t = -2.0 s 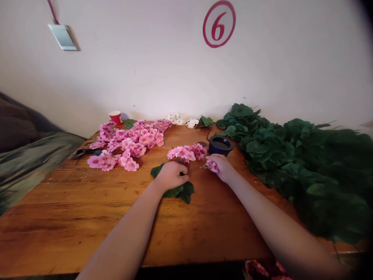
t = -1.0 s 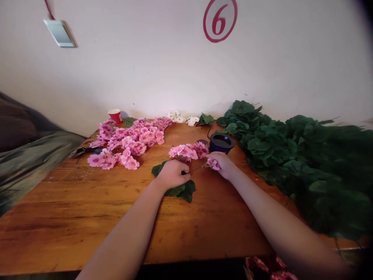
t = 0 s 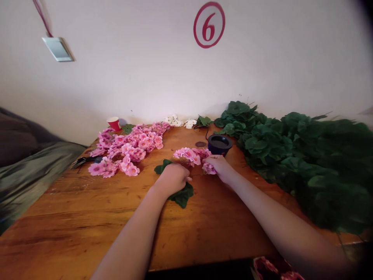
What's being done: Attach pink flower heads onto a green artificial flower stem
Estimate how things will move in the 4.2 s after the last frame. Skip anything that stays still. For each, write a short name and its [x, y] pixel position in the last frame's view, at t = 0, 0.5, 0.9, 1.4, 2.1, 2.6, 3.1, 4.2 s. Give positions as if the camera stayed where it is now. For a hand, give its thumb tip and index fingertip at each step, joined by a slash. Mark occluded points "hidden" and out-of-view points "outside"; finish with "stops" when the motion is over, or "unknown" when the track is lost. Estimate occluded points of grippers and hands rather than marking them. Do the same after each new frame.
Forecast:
pink flower head: [209, 167] [210, 169] [210, 175] [211, 178] [209, 178] [206, 178] [205, 179] [208, 175]
left hand: [189, 178]/[184, 182] [191, 173]/[183, 178] [192, 173]/[182, 179] [192, 176]/[183, 183] [191, 177]/[183, 183] [190, 176]/[185, 182] [190, 176]/[186, 181] [188, 172]/[184, 174]
right hand: [202, 160]/[208, 163] [202, 154]/[207, 160] [201, 170]/[203, 170] [199, 173]/[201, 174] [197, 174]/[200, 175] [196, 173]/[199, 174] [197, 177]/[199, 176] [197, 169]/[202, 170]

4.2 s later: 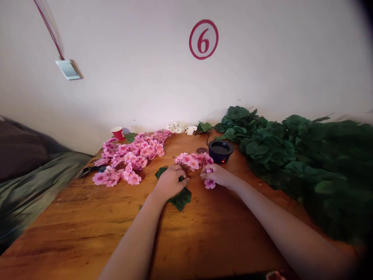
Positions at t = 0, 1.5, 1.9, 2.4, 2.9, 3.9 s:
right hand: [198, 176]/[203, 177] [200, 177]/[204, 177] [200, 177]/[205, 177] [199, 177]/[202, 177] [198, 179]/[200, 179] [199, 167]/[200, 169]

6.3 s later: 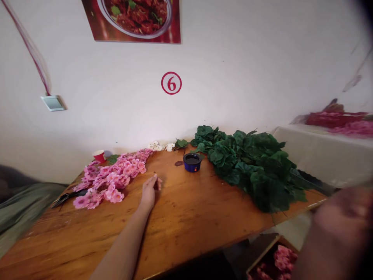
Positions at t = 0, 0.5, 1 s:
left hand: [158, 175]/[161, 182] [173, 186]/[168, 196] [173, 189]/[170, 198]

